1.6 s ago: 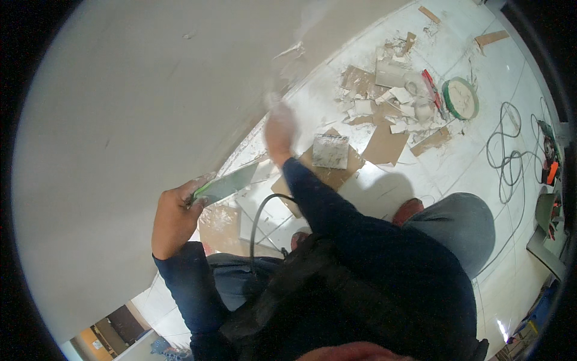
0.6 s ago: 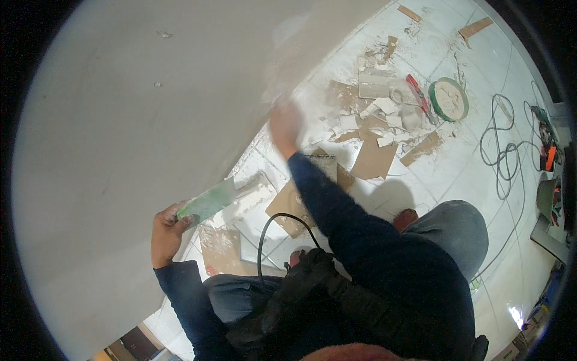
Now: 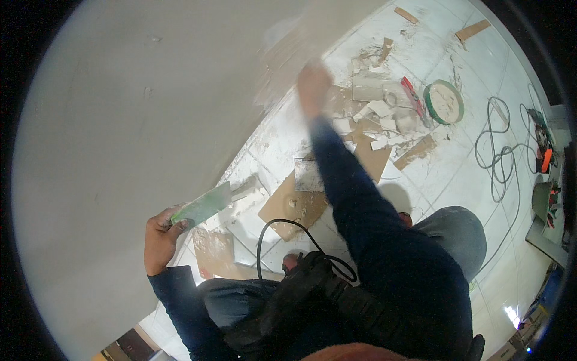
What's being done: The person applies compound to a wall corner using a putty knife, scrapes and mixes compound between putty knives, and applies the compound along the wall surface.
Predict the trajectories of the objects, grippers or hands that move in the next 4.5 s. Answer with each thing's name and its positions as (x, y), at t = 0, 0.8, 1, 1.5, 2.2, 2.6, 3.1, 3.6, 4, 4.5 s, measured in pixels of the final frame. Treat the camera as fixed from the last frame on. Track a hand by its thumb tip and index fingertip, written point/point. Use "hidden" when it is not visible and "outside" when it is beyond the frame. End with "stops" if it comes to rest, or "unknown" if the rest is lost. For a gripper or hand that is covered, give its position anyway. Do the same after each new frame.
green-edged metal putty blade: (203, 206) (192, 220) (198, 210) (198, 207) (210, 198) (206, 202) (206, 206) (206, 211) (205, 218) (204, 219)
white compound-covered putty knife: (314, 61) (349, 41) (327, 58) (325, 61) (297, 76) (306, 74) (306, 92) (312, 53) (259, 105) (305, 54)
left hand: (184, 227)/(187, 212) (178, 236)/(180, 226) (180, 234)/(182, 226) (181, 230)/(183, 220) (190, 218)/(193, 209) (186, 221)/(189, 212) (186, 225)/(189, 214) (185, 231)/(187, 221) (184, 238)/(186, 226) (184, 242)/(186, 229)
right hand: (301, 66)/(305, 68) (344, 50)/(344, 50) (311, 67)/(314, 71) (312, 66)/(316, 63) (288, 89)/(296, 78) (292, 85)/(296, 77) (311, 91)/(312, 94) (321, 55)/(320, 58) (255, 122)/(262, 116) (311, 57)/(314, 62)

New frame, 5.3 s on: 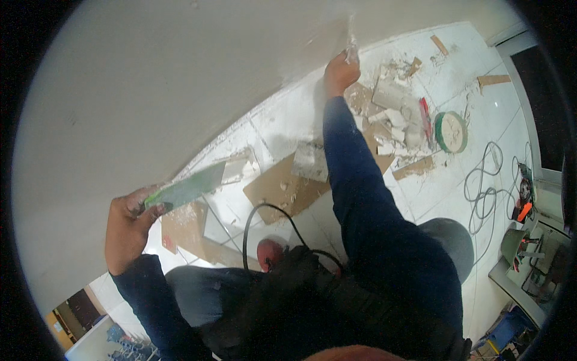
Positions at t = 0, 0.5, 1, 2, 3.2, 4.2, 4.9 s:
green-edged metal putty blade: (188, 188) (196, 182) (202, 178) (198, 189) (211, 188) (206, 187) (203, 192)
white compound-covered putty knife: (352, 43) (387, 41) (278, 84) (331, 30) (355, 69) (365, 60) (323, 83)
left hand: (159, 209)/(162, 194) (165, 203)/(172, 185) (174, 201)/(178, 183) (168, 208)/(174, 192) (178, 205)/(185, 188) (178, 201)/(186, 185) (170, 211)/(178, 194)
right hand: (343, 53)/(349, 51) (379, 41)/(384, 44) (269, 99)/(276, 88) (317, 50)/(324, 51) (357, 76)/(363, 79) (356, 62)/(362, 56) (316, 90)/(319, 88)

